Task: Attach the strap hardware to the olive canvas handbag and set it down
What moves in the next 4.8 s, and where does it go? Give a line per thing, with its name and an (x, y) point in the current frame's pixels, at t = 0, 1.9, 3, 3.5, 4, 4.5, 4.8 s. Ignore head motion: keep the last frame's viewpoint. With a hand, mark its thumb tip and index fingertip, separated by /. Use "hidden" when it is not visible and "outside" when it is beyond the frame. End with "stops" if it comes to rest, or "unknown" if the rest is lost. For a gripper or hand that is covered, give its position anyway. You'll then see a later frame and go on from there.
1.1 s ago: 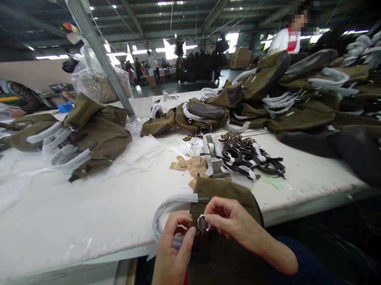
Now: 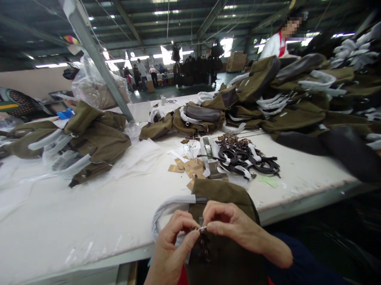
olive canvas handbag with wrapped handles: (225, 237) (225, 237) (215, 233) (216, 235) (215, 237) (236, 283) outside
metal charm with ring clasp: (204, 240) (196, 244) (195, 219) (195, 223) (195, 227) (202, 237) (240, 268)
left hand: (198, 231)/(201, 237) (194, 228)/(195, 248) (187, 203)/(186, 207) (186, 201)/(185, 203) (185, 203)/(184, 202) (194, 227)/(201, 217) (196, 230)/(198, 218)
right hand: (207, 230)/(207, 232) (201, 243)/(195, 239) (196, 203)/(194, 202) (195, 208)/(193, 208) (196, 212)/(191, 207) (210, 225)/(199, 209) (231, 241)/(229, 237)

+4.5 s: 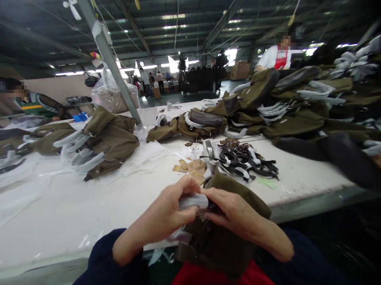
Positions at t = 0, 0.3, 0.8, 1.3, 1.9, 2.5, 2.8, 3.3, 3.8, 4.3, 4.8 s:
olive canvas handbag with wrapped handles: (225, 236) (219, 259) (218, 247) (216, 248) (222, 254) outside outside outside outside (248, 275) (233, 284)
metal charm with ring clasp: (202, 218) (232, 241) (232, 241) (232, 241) (232, 241) (232, 241) hidden hidden hidden hidden hidden
left hand: (196, 207)/(202, 199) (197, 208)/(199, 200) (217, 276)/(219, 277) (215, 265)/(217, 271) outside (155, 249)/(160, 242) (220, 279)/(226, 258) (190, 249)/(190, 265) outside (240, 249)/(230, 256) outside/(206, 245)
right hand: (210, 212)/(200, 198) (227, 224)/(226, 223) (232, 206)/(232, 204) (229, 209)/(229, 206) (232, 209)/(231, 204) (239, 222)/(238, 231) (270, 232)/(256, 249) (367, 265)/outside outside unknown

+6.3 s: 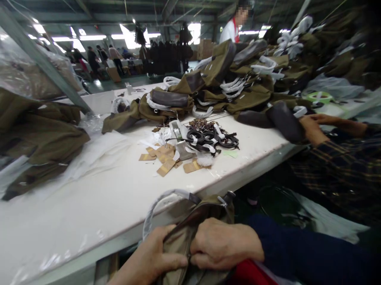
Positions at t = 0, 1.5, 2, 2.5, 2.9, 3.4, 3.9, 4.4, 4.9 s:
olive canvas handbag with wrapped handles: (199, 241) hidden hidden (207, 236) (192, 256) (194, 266) (194, 266) (204, 267) (203, 265)
small light green paper label: hidden (229, 153) (229, 153) (228, 149) (186, 264) hidden hidden hidden hidden
right hand: (195, 265)/(203, 267) (230, 155)/(233, 153) (234, 155)/(233, 151) (229, 150)/(228, 152) (193, 264)/(197, 268) (197, 257)/(195, 261) (201, 257)/(211, 264) (197, 247)/(184, 244) (211, 242)/(209, 231)

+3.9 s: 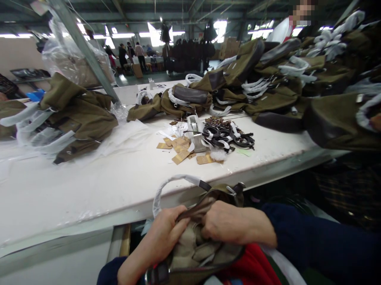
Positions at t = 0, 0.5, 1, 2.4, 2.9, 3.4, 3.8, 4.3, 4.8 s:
olive canvas handbag with wrapped handles: (202, 236) (211, 239) (209, 238) (225, 215) (223, 214) (221, 213) (219, 212) (220, 215) (217, 219)
left hand: (190, 218)/(195, 226) (193, 225)/(198, 227) (185, 222)/(191, 227) (208, 242)/(206, 235) unknown
right hand: (208, 232)/(217, 239) (206, 223)/(194, 219) (218, 223)/(217, 215) (221, 233)/(221, 234) (223, 166)/(224, 168) (229, 169)/(229, 171) (218, 203)/(221, 204) (207, 197)/(207, 199) (187, 199)/(190, 201)

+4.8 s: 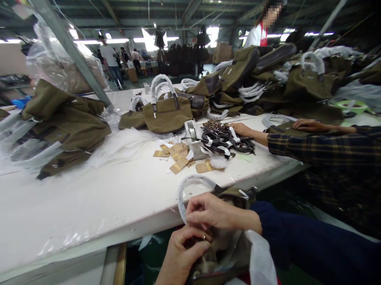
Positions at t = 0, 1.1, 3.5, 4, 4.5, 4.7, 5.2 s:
olive canvas handbag with wrapped handles: (223, 241) (228, 240) hidden (222, 217) (222, 218) (218, 215) (223, 219)
coiled dark leather strap with metal clips: hidden hidden (200, 123) (154, 204) (156, 204) (162, 206) (193, 180)
left hand: (210, 243)/(212, 244) (208, 238)/(212, 244) (193, 135)/(196, 132) (137, 207)/(150, 206) (158, 168)/(158, 171) (179, 171)/(181, 172) (183, 133)/(183, 128)
right hand: (189, 220)/(191, 221) (235, 245)/(234, 248) unknown

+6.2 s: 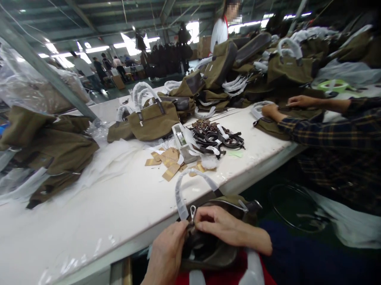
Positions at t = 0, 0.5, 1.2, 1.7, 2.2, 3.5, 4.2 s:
coiled dark leather strap with metal clips: (201, 245) (197, 249) (198, 247) (201, 248) (198, 244) (197, 250) (197, 253)
left hand: (184, 235)/(191, 225) (181, 238)/(188, 219) (191, 222)/(194, 211) (198, 222)/(200, 221) (191, 219)/(194, 224) (198, 225)/(197, 232) (198, 228)/(196, 235)
right hand: (200, 228)/(202, 232) (201, 232)/(204, 235) (199, 230)/(200, 235) (201, 227)/(200, 231) (216, 233)/(211, 236) (198, 220)/(201, 224) (198, 222)/(198, 227)

